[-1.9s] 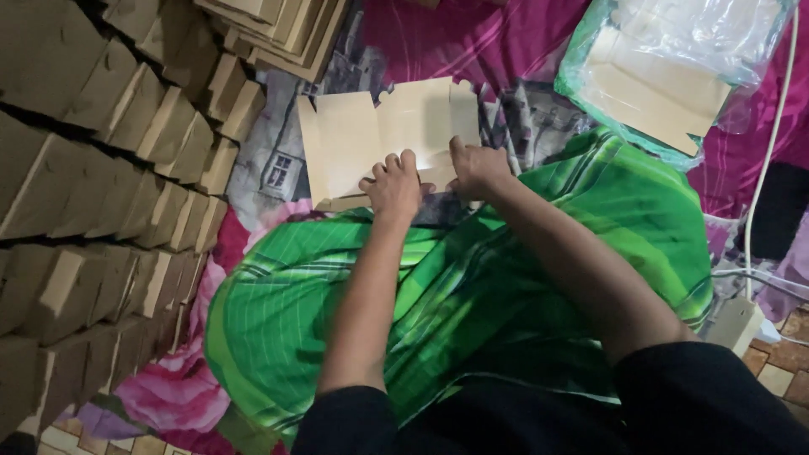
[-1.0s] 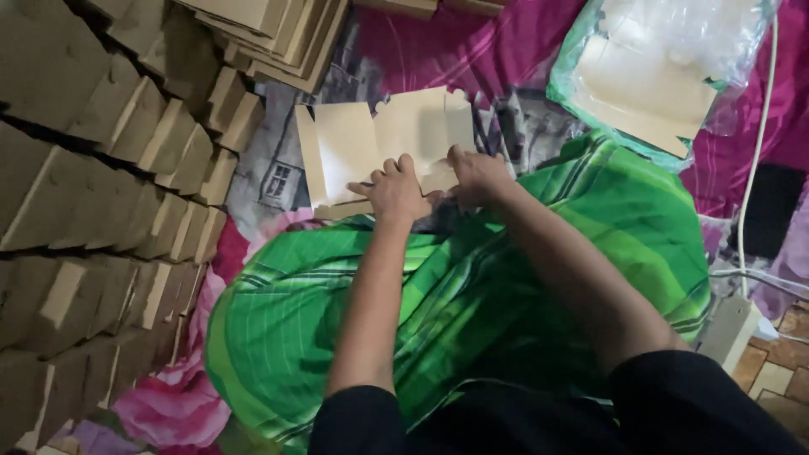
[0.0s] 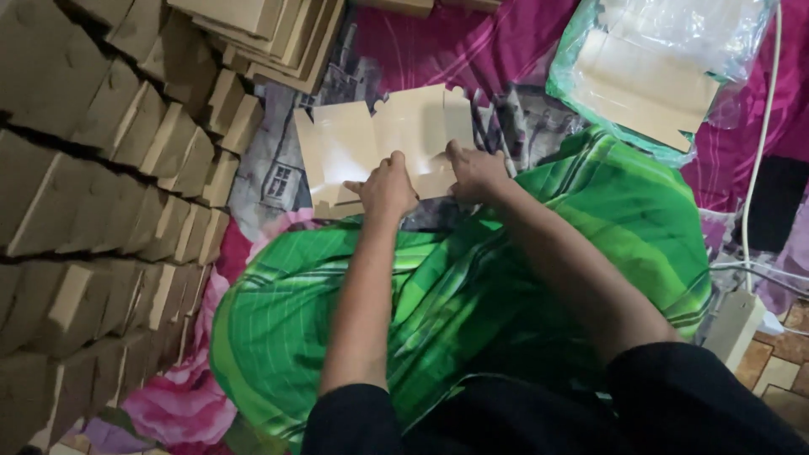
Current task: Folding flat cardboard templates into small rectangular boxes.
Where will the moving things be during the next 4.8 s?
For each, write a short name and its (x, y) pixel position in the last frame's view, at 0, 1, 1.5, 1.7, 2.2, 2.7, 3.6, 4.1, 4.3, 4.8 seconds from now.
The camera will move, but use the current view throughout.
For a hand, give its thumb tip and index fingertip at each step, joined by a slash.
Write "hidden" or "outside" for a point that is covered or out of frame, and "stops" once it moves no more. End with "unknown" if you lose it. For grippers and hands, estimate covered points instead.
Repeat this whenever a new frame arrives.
brown cardboard box template: (383, 144) (373, 168) (372, 163) (372, 162) (372, 159) (371, 160) (547, 134) (481, 120) stops
left hand: (406, 191)/(403, 174) (436, 200)/(437, 199) (441, 197)/(448, 197) (447, 192)/(454, 187) (443, 188)/(450, 185) (458, 184)/(454, 168) (457, 180)/(469, 178) (391, 178)/(390, 175) (430, 208)/(428, 203) (415, 200)/(412, 195)
right hand: (446, 193)/(451, 153) (470, 204)/(466, 190) (464, 189)/(475, 187) (467, 187)/(470, 165) (463, 186)/(470, 159) (472, 186)/(469, 162) (650, 55)/(656, 37) (469, 153)/(461, 151) (448, 191)/(432, 179) (424, 189)/(417, 157)

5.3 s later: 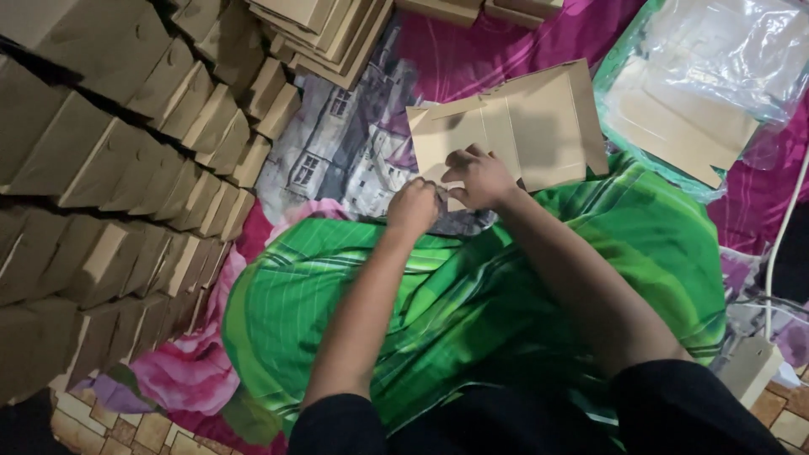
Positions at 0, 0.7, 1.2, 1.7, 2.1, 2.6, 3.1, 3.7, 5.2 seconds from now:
brown cardboard box template: (507, 134) (506, 130) (507, 131) (505, 129) (509, 129) (467, 139) (464, 134) stops
left hand: (433, 197)/(430, 196) (428, 186)/(418, 182) (427, 188)/(419, 179) (426, 189)/(418, 182) (428, 188)/(420, 184) (417, 202)/(418, 194) (427, 186)/(419, 191) (431, 179)/(415, 163) (420, 184)/(405, 162)
right hand: (450, 196)/(446, 183) (448, 181)/(448, 172) (448, 181)/(445, 175) (451, 181)/(448, 171) (481, 158)/(468, 155) (474, 186)/(469, 181) (459, 188)/(460, 174) (455, 177)/(468, 166) (456, 176)/(461, 169)

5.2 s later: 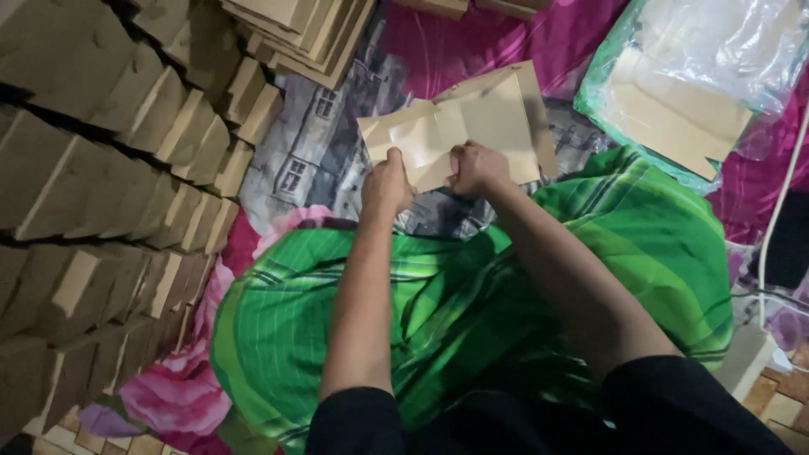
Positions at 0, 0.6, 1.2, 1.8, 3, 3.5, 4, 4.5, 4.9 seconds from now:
brown cardboard box template: (456, 129) (457, 134) (431, 153) (428, 149) (427, 148) (432, 144) (401, 160) (396, 157) (394, 154)
left hand: (414, 188)/(398, 166) (435, 191)/(435, 180) (425, 201)/(426, 200) (427, 195)/(434, 188) (431, 190)/(429, 188) (437, 192)/(439, 175) (417, 203)/(413, 204) (434, 199)/(431, 197) (435, 188)/(433, 184)
right hand: (452, 179)/(457, 171) (471, 171)/(463, 165) (446, 213)/(453, 196) (450, 185)/(453, 181) (454, 188)/(457, 171) (458, 180)/(458, 165) (480, 213)/(475, 189) (468, 190)/(468, 183) (460, 184)/(464, 165)

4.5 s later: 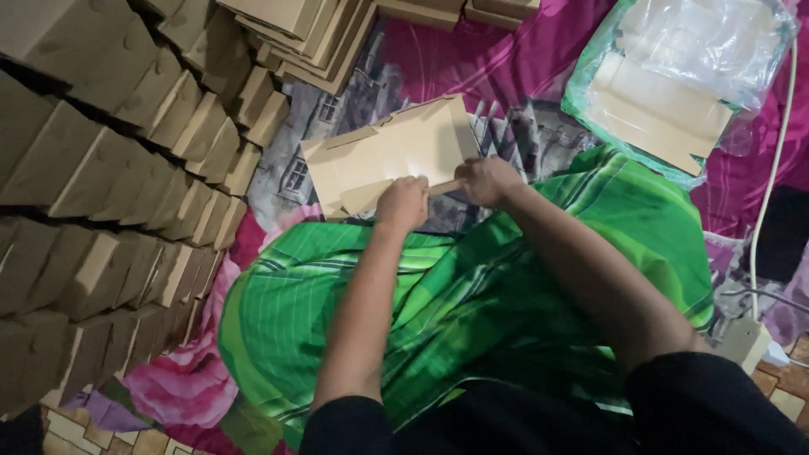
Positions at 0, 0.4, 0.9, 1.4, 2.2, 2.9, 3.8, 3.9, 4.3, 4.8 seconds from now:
brown cardboard box template: (389, 155) (388, 153) (385, 153) (388, 157) (387, 154) (384, 152) (388, 154) (385, 154) (367, 163) (365, 163)
left hand: (426, 194)/(424, 193) (426, 183)/(425, 180) (425, 180)/(422, 181) (428, 210)/(429, 198) (431, 183)/(421, 176) (429, 188)/(419, 177) (434, 188)/(434, 181) (429, 192)/(429, 184) (420, 198)/(426, 191) (439, 190)/(438, 191)
right hand: (459, 186)/(460, 181) (451, 181)/(455, 163) (450, 182)/(457, 162) (459, 194)/(457, 187) (456, 182)/(459, 163) (457, 191)/(458, 169) (471, 164)/(463, 154) (485, 162)/(469, 159) (458, 204)/(458, 183) (450, 180)/(459, 175)

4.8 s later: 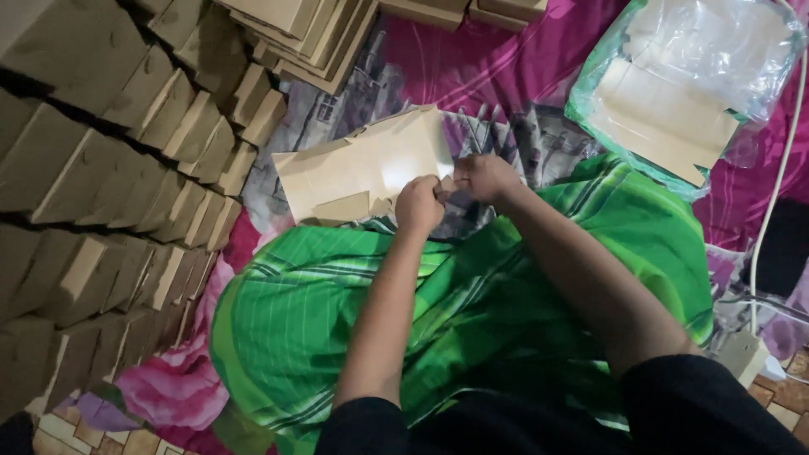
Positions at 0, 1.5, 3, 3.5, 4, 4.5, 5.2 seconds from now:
brown cardboard box template: (365, 167) (360, 172) (306, 346) (326, 286) (319, 292) stops
left hand: (440, 196)/(438, 197) (419, 202)/(422, 203) (328, 449)/(336, 445) (326, 402)/(304, 393) (322, 404)/(308, 387) (329, 411)/(326, 380) (326, 408)/(329, 389)
right hand: (451, 186)/(461, 181) (449, 195)/(442, 187) (373, 426)/(373, 417) (352, 400)/(347, 398) (349, 406)/(346, 403) (354, 402)/(351, 394) (352, 401)/(355, 398)

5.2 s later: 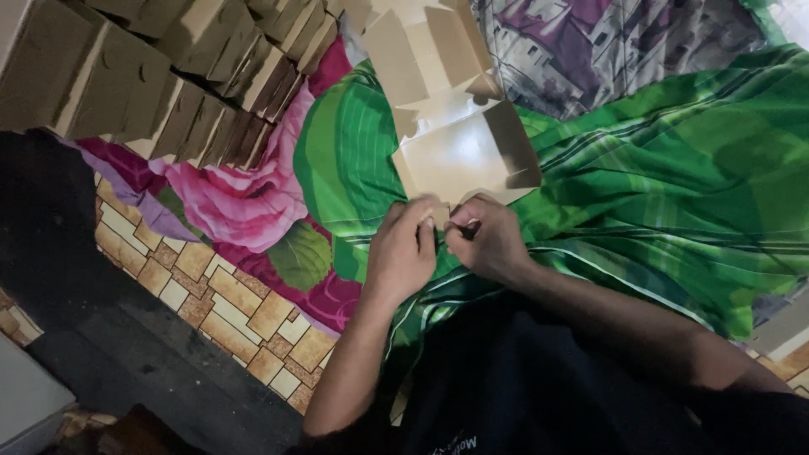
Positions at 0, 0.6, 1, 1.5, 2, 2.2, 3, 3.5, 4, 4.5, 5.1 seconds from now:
brown cardboard box template: (445, 104) (454, 100) (459, 106) (465, 109) (473, 112) (478, 111) (499, 123) (492, 112) (488, 112) (470, 103) (431, 102)
left hand: (429, 222)/(433, 207) (411, 213)/(417, 211) (411, 210)/(416, 212) (411, 214)/(414, 217) (418, 220)/(414, 221) (421, 220)/(416, 222) (421, 227)/(419, 222) (425, 225)/(426, 216) (426, 210)/(417, 204) (398, 203)/(394, 192) (365, 199)/(359, 184)
right hand: (448, 228)/(454, 224) (441, 220)/(446, 232) (432, 223)/(430, 227) (430, 225)/(428, 228) (431, 224)/(430, 226) (433, 227)/(429, 229) (439, 228)/(433, 232) (432, 219)/(430, 220) (438, 241)/(424, 221) (525, 187)/(536, 166) (506, 219)/(526, 197)

